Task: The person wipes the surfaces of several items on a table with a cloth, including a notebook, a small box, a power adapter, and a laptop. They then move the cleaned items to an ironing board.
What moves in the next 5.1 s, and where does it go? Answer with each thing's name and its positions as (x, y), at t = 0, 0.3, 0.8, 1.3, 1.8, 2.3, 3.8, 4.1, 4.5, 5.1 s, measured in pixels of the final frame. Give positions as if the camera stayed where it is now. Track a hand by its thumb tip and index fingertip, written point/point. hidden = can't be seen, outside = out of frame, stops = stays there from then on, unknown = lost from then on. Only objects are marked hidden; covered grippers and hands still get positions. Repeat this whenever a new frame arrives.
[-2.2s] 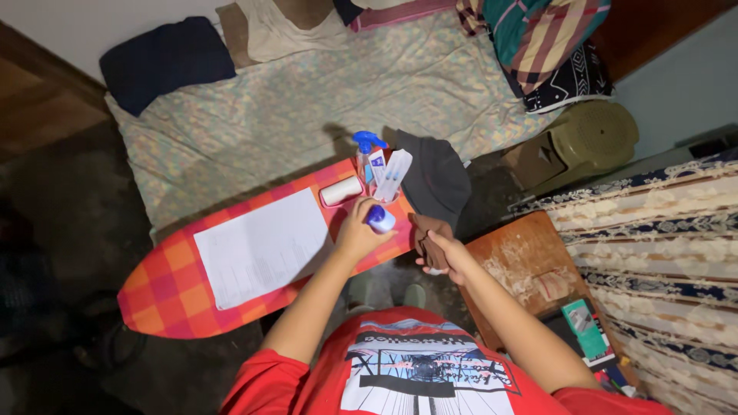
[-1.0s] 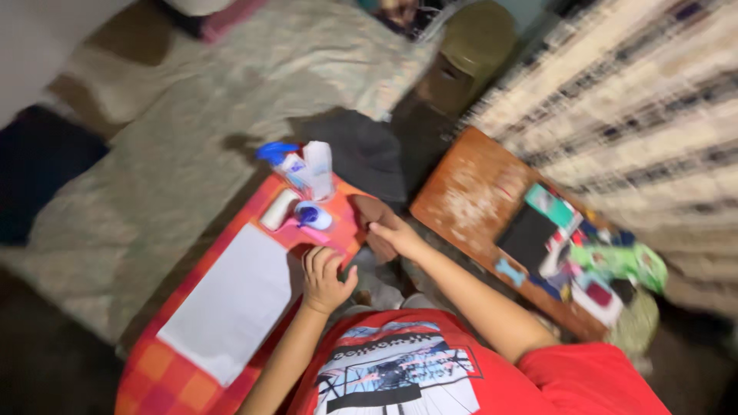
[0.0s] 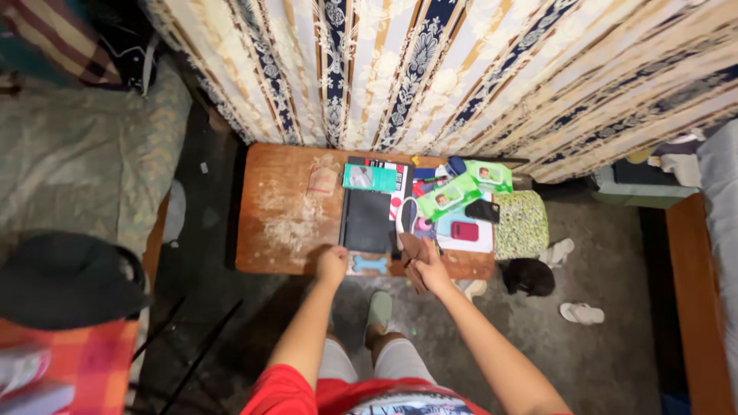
brown cloth: (414, 252) (397, 247) (384, 256) (388, 190) (358, 241) (399, 189) (365, 189) (376, 198) (430, 241) (286, 265)
black notebook: (368, 221) (375, 225) (366, 231) (378, 267) (401, 248) (371, 249) (386, 245) (372, 258) (371, 246) (305, 241)
left hand: (347, 248)/(348, 244) (356, 247)/(347, 241) (351, 241)/(357, 236) (362, 280)/(373, 250) (374, 282)/(378, 250) (358, 287)/(361, 240) (367, 239)/(363, 209) (366, 274)/(361, 214) (340, 280)/(335, 211) (255, 245)/(312, 225)
right hand: (413, 260)/(425, 234) (393, 251)/(402, 228) (391, 256)/(390, 234) (378, 229)/(362, 205) (360, 259)/(355, 255) (388, 230)/(393, 193) (368, 223)/(377, 185) (372, 231)/(359, 204) (432, 195)/(415, 175) (303, 298)/(291, 259)

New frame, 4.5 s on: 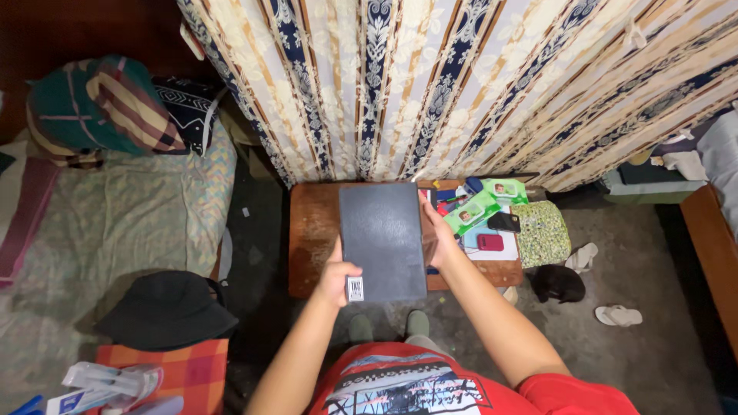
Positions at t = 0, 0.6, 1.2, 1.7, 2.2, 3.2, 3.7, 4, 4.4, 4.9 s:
brown cloth: (429, 240) (320, 256) (298, 301) (327, 336) outside (265, 413) (386, 319) (436, 276) (431, 268) (427, 263)
black notebook: (382, 242) (330, 240) (350, 357) outside outside outside outside hidden hidden hidden
left hand: (359, 270)/(352, 220) (294, 248)/(336, 230) (313, 318)/(345, 292) outside outside outside (323, 339)/(324, 332) (377, 282)/(377, 276) (390, 247)/(385, 246) (380, 231)/(379, 234)
right hand: (426, 203)/(413, 190) (333, 282)/(323, 250) (321, 318)/(301, 303) (324, 323)/(318, 336) outside (289, 403)/(267, 404) (405, 327)/(390, 314) (449, 284)/(440, 271) (443, 273)/(436, 262) (437, 268)/(432, 257)

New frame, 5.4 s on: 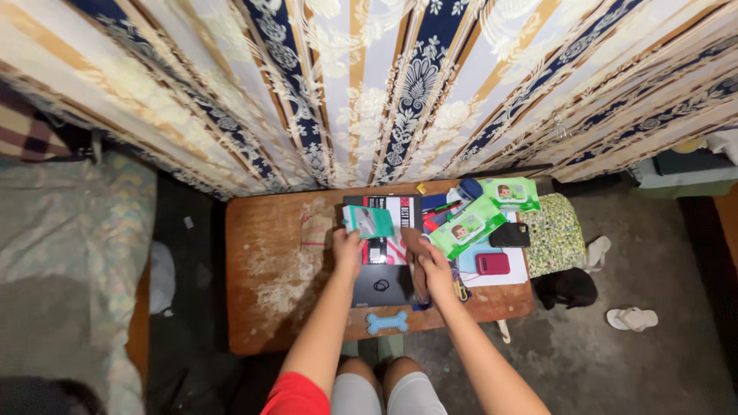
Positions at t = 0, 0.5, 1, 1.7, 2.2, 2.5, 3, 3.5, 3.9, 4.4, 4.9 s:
brown cloth: (415, 256) (385, 235) (405, 278) (417, 318) (431, 327) (478, 273) (443, 327) outside (373, 384) (340, 397) outside
teal cable box: (368, 221) (381, 282) (416, 360) outside outside outside (425, 387) (361, 355) (324, 371) outside outside
left hand: (358, 227)/(357, 225) (358, 279)/(360, 263) (355, 295)/(346, 264) (393, 354)/(395, 321) (412, 364)/(406, 339) (415, 360)/(412, 327) (379, 290)/(374, 253) (330, 276)/(344, 234) (325, 295)/(342, 260) (290, 393)/(260, 369) outside
right hand: (421, 257)/(419, 240) (393, 249)/(380, 229) (398, 273)/(394, 245) (423, 328)/(423, 294) (446, 343)/(444, 311) (499, 269)/(483, 236) (452, 333)/(432, 277) (384, 406)/(383, 328) outside/(373, 349) (320, 378)/(315, 322) outside

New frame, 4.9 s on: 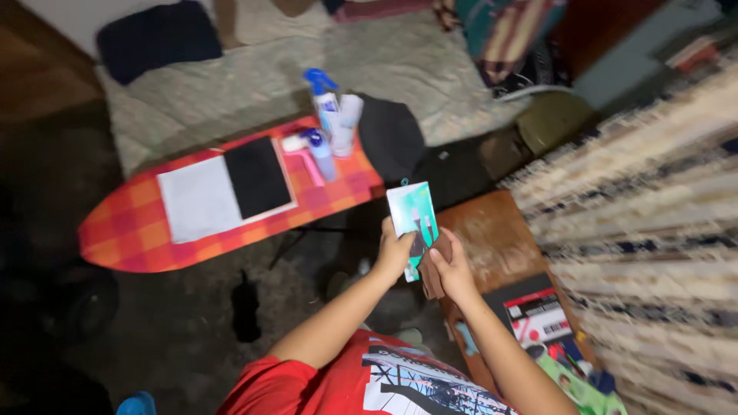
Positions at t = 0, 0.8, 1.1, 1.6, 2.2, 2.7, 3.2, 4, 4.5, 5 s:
brown cloth: (435, 265) (374, 236) (382, 232) (409, 238) (520, 308) (533, 312) (524, 315) (564, 255) (578, 257) (584, 303)
teal cable box: (414, 225) (289, 193) (286, 196) (268, 196) stops
red, black and white envelope pack: (537, 319) (537, 319) (537, 319) (537, 319) (537, 319) (537, 319) (533, 280) (600, 289) (597, 259) (623, 260)
left hand: (413, 230)/(403, 218) (286, 193)/(273, 185) (281, 198)/(266, 196) (378, 220)/(374, 212) (497, 256)/(497, 252) (499, 272)/(494, 271) (500, 279)/(491, 266) (539, 266)/(555, 256) (543, 250)/(573, 237) (552, 249)/(577, 224)
right hand: (433, 252)/(439, 231) (377, 225)/(379, 208) (383, 221)/(386, 204) (415, 230)/(424, 215) (530, 301)/(540, 295) (539, 310)/(550, 307) (531, 314)/(541, 313) (548, 271)/(563, 257) (575, 265)/(574, 253) (606, 292)/(587, 272)

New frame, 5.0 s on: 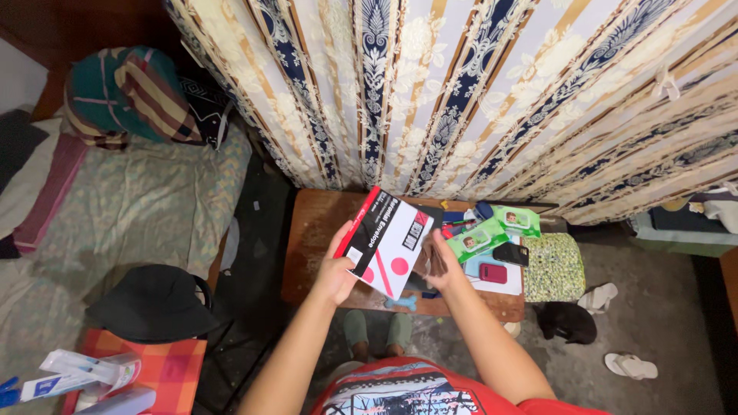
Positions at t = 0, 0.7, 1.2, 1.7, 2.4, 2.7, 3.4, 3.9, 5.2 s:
brown cloth: (431, 256) (415, 242) (388, 223) (411, 240) (362, 358) outside outside outside (476, 311)
red, black and white envelope pack: (385, 242) (387, 250) (408, 256) (386, 278) (306, 403) outside outside outside hidden
left hand: (357, 268)/(353, 221) (383, 262)/(393, 241) (386, 276)/(402, 244) (374, 296)/(389, 266) (343, 410)/(327, 380) outside outside outside (407, 296)/(406, 292)
right hand: (431, 234)/(409, 229) (421, 228)/(414, 211) (395, 250)/(389, 226) (407, 241)/(402, 221) (325, 354)/(329, 365) outside outside outside (479, 297)/(465, 284)

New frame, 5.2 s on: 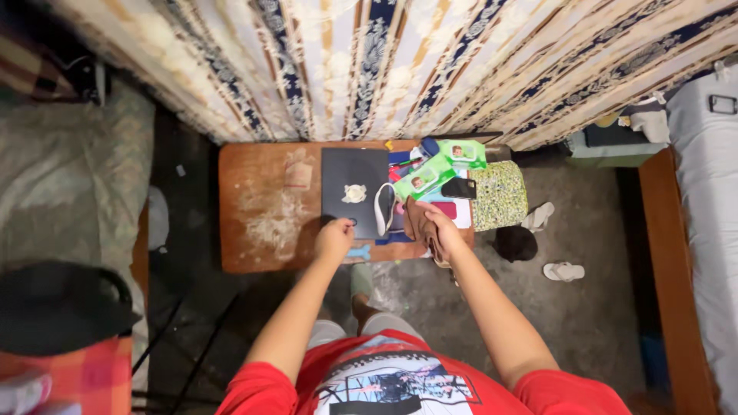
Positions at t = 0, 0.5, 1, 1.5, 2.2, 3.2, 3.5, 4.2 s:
brown cloth: (422, 228) (429, 229) (400, 231) (334, 226) (308, 233) (351, 208) (347, 211) (350, 196)
white power adapter with cable: (382, 212) (395, 216) (376, 208) (312, 197) (263, 209) (314, 225) (325, 223) (334, 233)
left hand: (351, 227)/(350, 223) (397, 220)/(385, 219) (377, 201)/(380, 200) (302, 206)/(330, 190) (270, 197)/(294, 179) (331, 259)/(330, 253) (318, 258)/(319, 254) (331, 260)/(319, 259)
right hand: (424, 213)/(408, 202) (440, 222)/(428, 209) (406, 234)/(406, 204) (332, 227)/(332, 202) (303, 243)/(308, 210) (347, 199)/(341, 196) (352, 202)/(342, 199) (366, 176)/(350, 176)

